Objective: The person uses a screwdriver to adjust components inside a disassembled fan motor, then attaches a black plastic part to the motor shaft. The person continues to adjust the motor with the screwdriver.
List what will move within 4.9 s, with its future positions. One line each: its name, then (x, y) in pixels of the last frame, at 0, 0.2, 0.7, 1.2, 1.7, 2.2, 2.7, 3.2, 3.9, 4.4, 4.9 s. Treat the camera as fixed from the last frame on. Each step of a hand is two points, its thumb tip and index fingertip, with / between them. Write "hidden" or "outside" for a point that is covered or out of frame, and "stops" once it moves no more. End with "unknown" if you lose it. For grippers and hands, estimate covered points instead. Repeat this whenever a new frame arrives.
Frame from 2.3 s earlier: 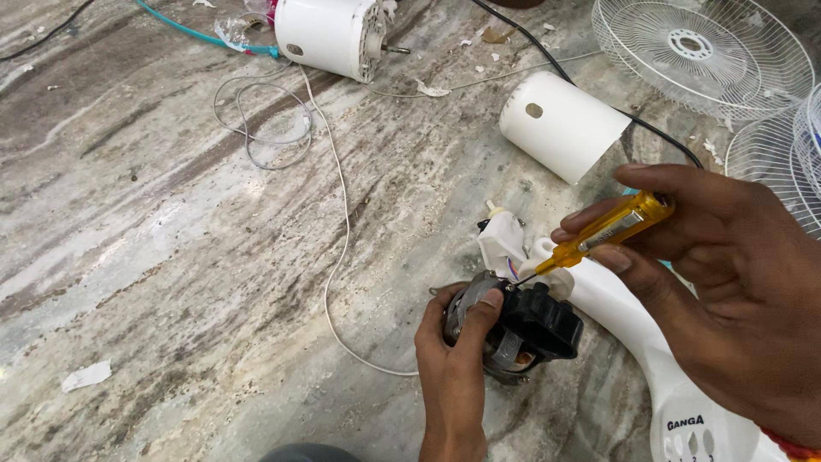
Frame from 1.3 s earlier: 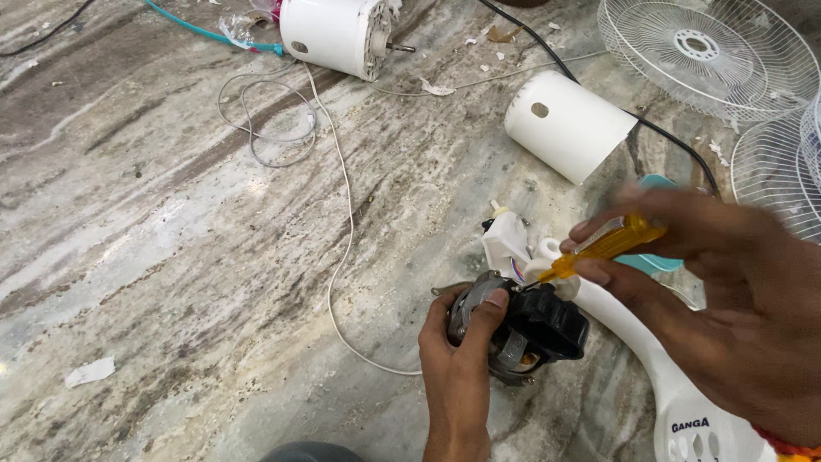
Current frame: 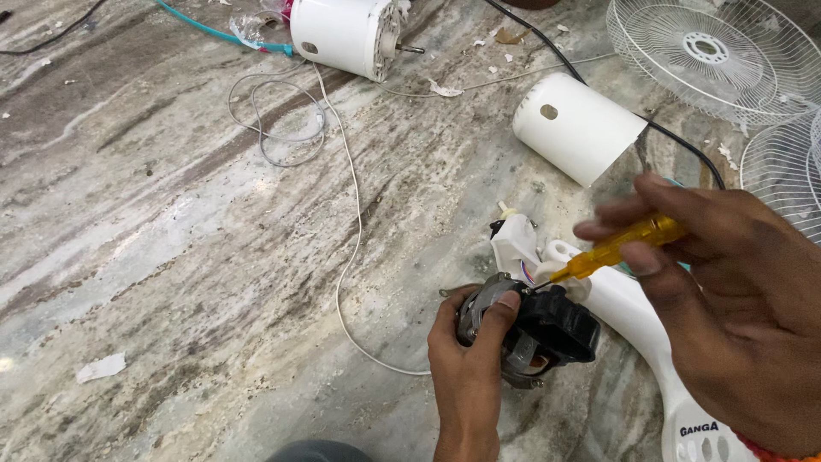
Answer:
right hand: (637, 258)/(638, 189) (628, 255)/(644, 191) (635, 256)/(659, 185) (629, 257)/(655, 181) (655, 255)/(667, 195) (664, 234)/(658, 182) (656, 236)/(661, 178) (654, 238)/(667, 178) (646, 241)/(663, 190) (650, 231)/(677, 192) (642, 255)/(637, 190)

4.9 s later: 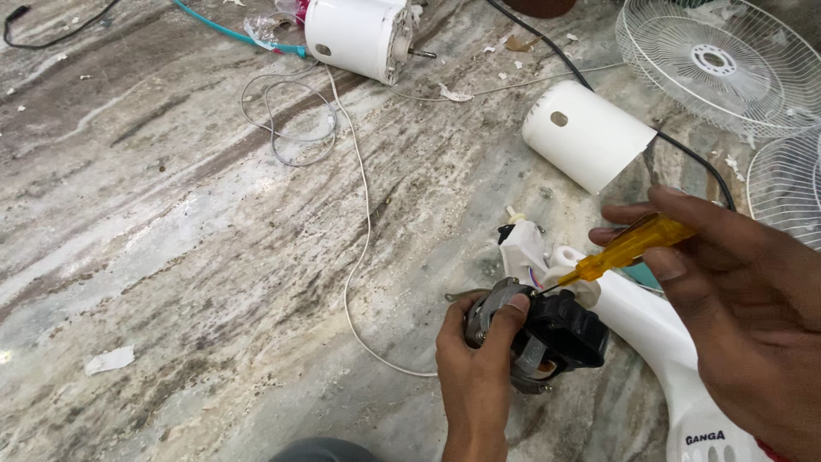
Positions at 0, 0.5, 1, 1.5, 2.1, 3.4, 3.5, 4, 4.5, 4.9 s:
yellow screwdriver: (620, 252) (614, 252) (615, 257) (616, 262) (616, 264) (608, 268) (609, 273) (611, 266) (610, 266) (607, 261)
right hand: (654, 260)/(650, 196) (629, 251)/(667, 187) (640, 258)/(666, 188) (643, 264)/(669, 196) (634, 263)/(666, 209) (653, 250)/(660, 217) (648, 255)/(667, 226) (649, 262)/(659, 222) (646, 265)/(659, 211) (651, 254)/(654, 213)

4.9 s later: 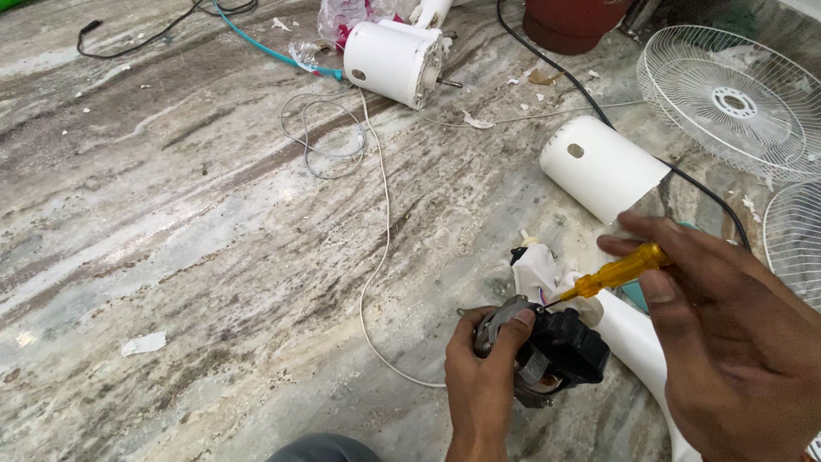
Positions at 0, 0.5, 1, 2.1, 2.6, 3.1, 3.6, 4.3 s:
yellow screwdriver: (607, 276) (610, 281) (612, 280) (616, 283) stops
right hand: (647, 272)/(651, 234) (651, 277)/(669, 225) (650, 284)/(658, 242) (611, 290)/(669, 239) (635, 279)/(647, 227) (653, 284)/(663, 231) (653, 285)/(658, 232) (667, 292)/(646, 252)

